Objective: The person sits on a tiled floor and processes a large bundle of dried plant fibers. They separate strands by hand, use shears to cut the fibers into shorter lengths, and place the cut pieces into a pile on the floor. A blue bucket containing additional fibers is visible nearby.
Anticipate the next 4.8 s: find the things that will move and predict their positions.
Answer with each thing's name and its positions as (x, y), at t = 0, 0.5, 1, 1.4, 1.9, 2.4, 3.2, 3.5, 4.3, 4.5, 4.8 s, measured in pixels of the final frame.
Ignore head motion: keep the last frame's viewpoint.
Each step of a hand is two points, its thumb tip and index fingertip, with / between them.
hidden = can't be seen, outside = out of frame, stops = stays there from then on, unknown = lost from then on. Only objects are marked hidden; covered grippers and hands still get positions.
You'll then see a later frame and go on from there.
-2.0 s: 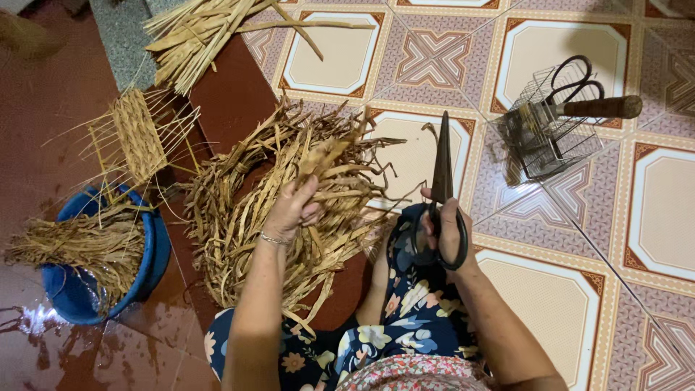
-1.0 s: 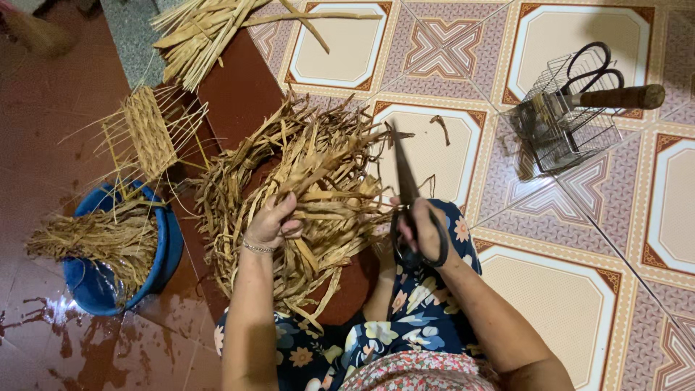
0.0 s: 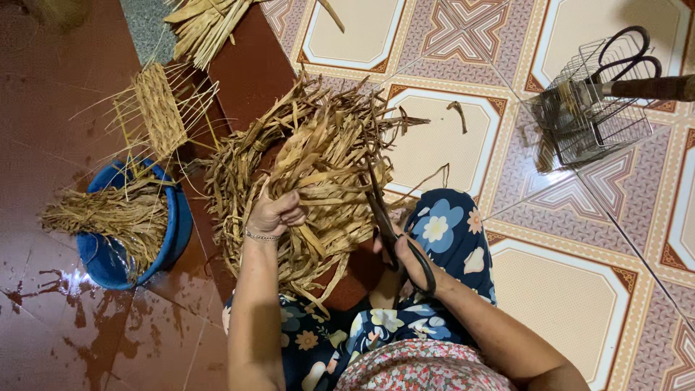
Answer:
large black-handled shears: (389, 232) (390, 231) (394, 221) (421, 213) (390, 219) (408, 226) (414, 208) (402, 225) (413, 203) (427, 189) (400, 210)
bundle of dried fiber strands: (289, 191) (283, 185) (293, 184) (292, 183) (294, 197) (289, 196) (291, 191) (277, 188) (266, 168) (256, 156) (258, 165)
left hand: (292, 193)/(303, 172) (277, 177)/(292, 178) (294, 181)/(303, 181) (297, 180)/(308, 172) (303, 202)/(308, 197) (296, 200)/(305, 181) (299, 193)/(306, 186) (283, 185)/(293, 170) (276, 158)/(293, 155) (266, 142)/(281, 133) (266, 153)/(278, 141)
right hand: (401, 242)/(373, 233) (400, 247)/(381, 222) (402, 233)/(384, 224) (431, 222)/(403, 214) (410, 217)/(375, 223) (425, 225)/(392, 226) (425, 209)/(395, 217) (391, 239)/(395, 211) (391, 195)/(400, 177) (430, 195)/(415, 201) (418, 203)/(380, 225)

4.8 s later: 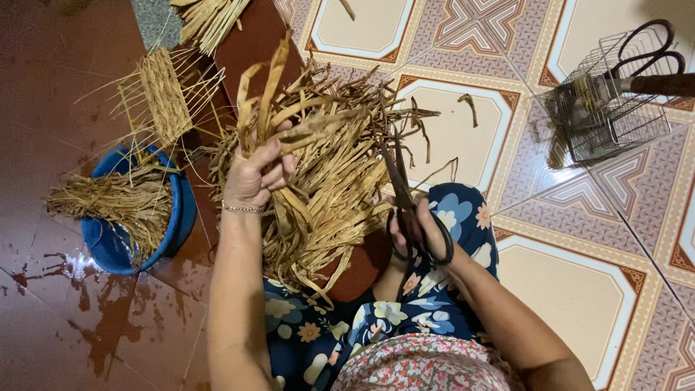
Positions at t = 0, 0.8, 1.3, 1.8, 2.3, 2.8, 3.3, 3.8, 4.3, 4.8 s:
large black-handled shears: (407, 204) (387, 173) (409, 183) (362, 187) (350, 183) stops
bundle of dried fiber strands: (267, 152) (276, 161) (270, 155) (225, 129) (256, 109) (574, 151) (686, 219) (563, 221) stops
left hand: (276, 140)/(288, 128) (280, 153)/(296, 147) (281, 138)/(290, 128) (231, 100)/(235, 108) (268, 70)/(271, 73) (404, 163)/(385, 90) (341, 175)/(338, 150) (321, 191)/(324, 178) (296, 191)/(300, 184) (264, 245)/(272, 235)
right hand: (426, 198)/(385, 218) (401, 160)/(369, 172) (401, 186)/(401, 188) (374, 210)/(372, 178) (334, 194)/(346, 143) (575, 146)/(580, 130) outside (586, 263)/(593, 263) (541, 258)/(562, 239) (513, 258)/(528, 231)

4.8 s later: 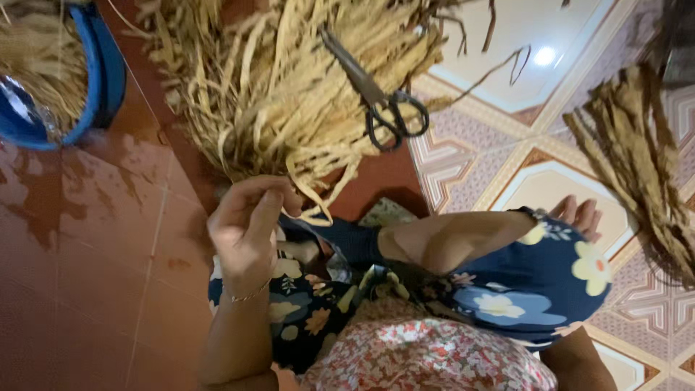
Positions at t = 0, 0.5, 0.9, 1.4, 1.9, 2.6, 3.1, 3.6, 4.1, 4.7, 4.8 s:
large black-handled shears: (376, 98) (376, 98) (376, 98) (376, 98) (373, 93) (503, 69) (493, 75) stops
bundle of dried fiber strands: hidden hidden hidden hidden hidden hidden (387, 142) (423, 151) (373, 170) (416, 157) (445, 148)
left hand: (272, 196)/(283, 183) (204, 172)/(198, 154) (192, 138)/(195, 130) (322, 137)/(325, 138) (328, 152)/(337, 144) (326, 122)/(334, 115) (366, 153)/(375, 141) (215, 96)/(247, 91) (295, 150)/(291, 138) (262, 167)/(274, 165) (209, 188)/(217, 187)
right hand: (531, 231)/(560, 207) (519, 226)/(538, 213) (529, 219)/(540, 213) (627, 186)/(627, 185) (381, 131)/(387, 114) (489, 102)/(511, 87) (434, 107)/(405, 106) (438, 97)/(427, 103) (371, 149)/(363, 149) (444, 106)/(431, 117) (481, 84)/(470, 98)

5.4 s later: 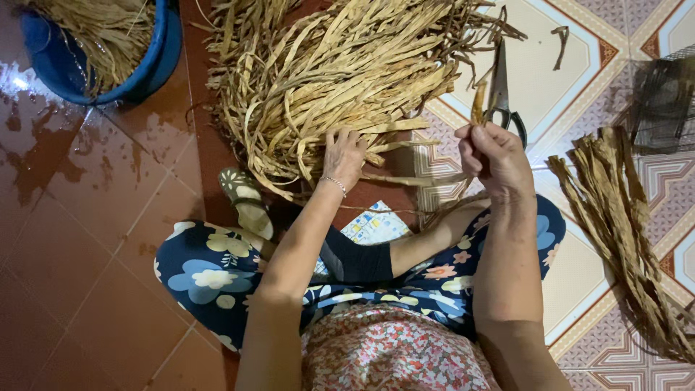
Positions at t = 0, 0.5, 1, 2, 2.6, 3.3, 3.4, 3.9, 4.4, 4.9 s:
bundle of dried fiber strands: (474, 152) (477, 152) (480, 145) (477, 135) (499, 166) (514, 186) (537, 200) (448, 183) (444, 168) (424, 163)
left hand: (357, 155)/(362, 145) (389, 136)/(393, 131) (404, 151)/(409, 143) (456, 157)/(455, 127) (410, 194)/(390, 188) (268, 199)/(265, 181) (252, 208)/(259, 178) (353, 115)/(354, 102) (375, 108)/(371, 108) (431, 133)/(426, 107)
right hand: (477, 124)/(462, 132) (481, 126)/(467, 127) (483, 125)/(471, 126) (504, 123)/(481, 123) (611, 126)/(596, 141) (682, 171)/(667, 167) (682, 179)/(666, 177) (484, 113)/(472, 117) (460, 113)/(451, 116) (441, 119)/(432, 115)

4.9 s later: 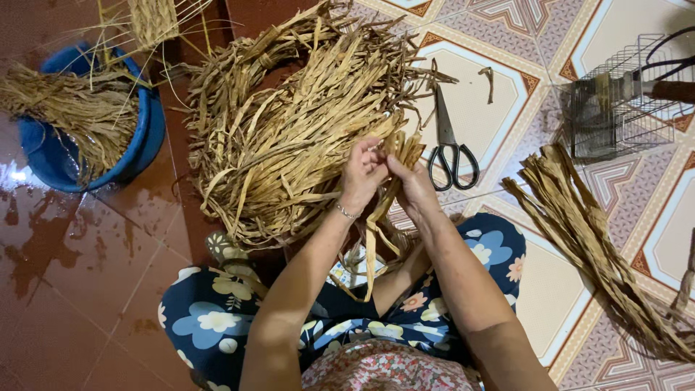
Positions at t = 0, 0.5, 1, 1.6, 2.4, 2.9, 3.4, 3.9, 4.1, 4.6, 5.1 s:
bundle of dried fiber strands: (387, 193) (472, 192) (419, 193) (408, 187) (404, 180) (404, 182) (402, 182) (400, 186) (399, 184) (395, 173) (387, 174)
left hand: (387, 165)/(379, 142) (329, 213)/(321, 202) (331, 141)/(326, 137) (370, 180)/(372, 175) (388, 147)/(384, 143) (376, 141)/(385, 140) (389, 154)/(390, 147) (378, 144)/(378, 149) (392, 154)/(393, 146) (393, 146)/(394, 145) (401, 163)/(394, 179)
right hand: (392, 152)/(385, 149) (537, 121)/(522, 128) (426, 136)/(416, 144) (426, 131)/(420, 129) (403, 148)/(409, 140) (402, 149)/(411, 145) (402, 150)/(410, 145) (397, 151)/(406, 147) (401, 149)/(405, 146) (415, 155)/(393, 152) (370, 162)/(403, 121)

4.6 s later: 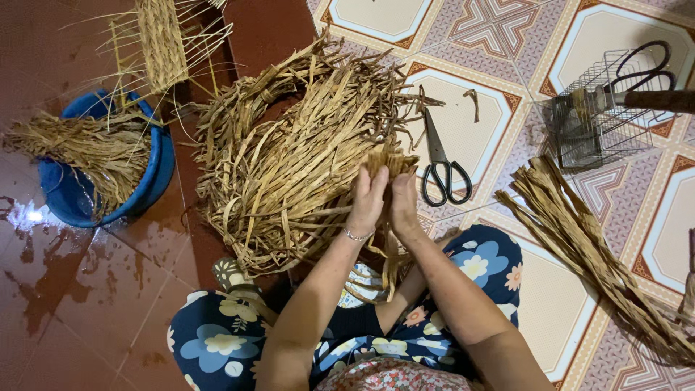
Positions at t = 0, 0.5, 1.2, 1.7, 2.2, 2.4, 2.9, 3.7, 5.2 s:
large black-handled shears: (439, 157) (439, 157) (436, 158) (436, 157) (392, 187) (396, 186) (439, 156) (445, 155) (445, 155)
bundle of dried fiber strands: (388, 195) (379, 197) (350, 206) (341, 197) (345, 192) (346, 194) (314, 188) (345, 214) (333, 192)
left hand: (384, 169)/(386, 168) (393, 185)/(388, 201) (355, 160)/(358, 179) (345, 153)/(344, 158) (352, 153)/(348, 165) (356, 156)/(354, 160) (320, 149)/(320, 152) (366, 202)/(356, 189) (344, 163)/(338, 158)
right hand: (405, 177)/(386, 175) (362, 187)/(390, 146) (436, 182)/(447, 166) (439, 173)/(431, 159) (400, 198)/(392, 179) (399, 191)/(396, 194) (430, 175)/(448, 160) (422, 155)/(420, 153) (406, 175)/(405, 177)

